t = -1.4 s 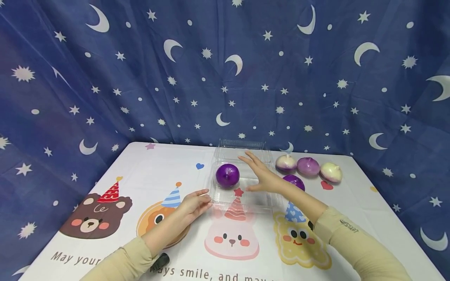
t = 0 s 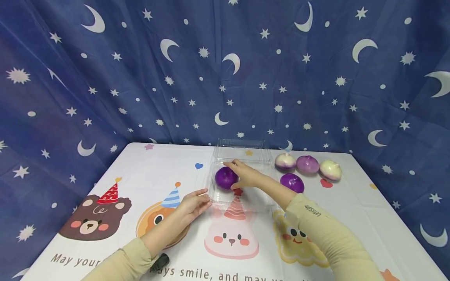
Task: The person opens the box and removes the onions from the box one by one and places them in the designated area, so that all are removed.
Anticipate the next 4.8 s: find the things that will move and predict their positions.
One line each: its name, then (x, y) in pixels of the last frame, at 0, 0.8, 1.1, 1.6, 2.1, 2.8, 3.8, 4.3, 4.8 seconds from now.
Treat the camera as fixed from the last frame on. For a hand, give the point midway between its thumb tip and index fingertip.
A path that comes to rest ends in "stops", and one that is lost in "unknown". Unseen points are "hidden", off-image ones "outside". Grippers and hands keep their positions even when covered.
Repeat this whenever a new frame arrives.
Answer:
dark purple onion: (226, 178) (227, 179) (228, 177) (228, 179) (236, 176) (253, 172) (279, 166) (293, 167) (303, 170)
right hand: (227, 176) (227, 177) (229, 176) (229, 177) (239, 175) (256, 172) (282, 166) (296, 167) (306, 170)

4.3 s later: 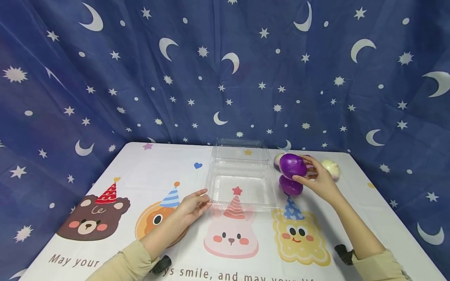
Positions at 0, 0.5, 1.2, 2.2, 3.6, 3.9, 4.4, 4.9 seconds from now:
dark purple onion: (292, 166) (302, 169) (313, 171) (315, 178) (315, 183) stops
left hand: (207, 194) (206, 194) (207, 195) (207, 195) (207, 194) (206, 194) (206, 193) (197, 188)
right hand: (295, 167) (305, 169) (315, 171) (316, 177) (317, 184) (318, 183) (317, 183) (318, 174)

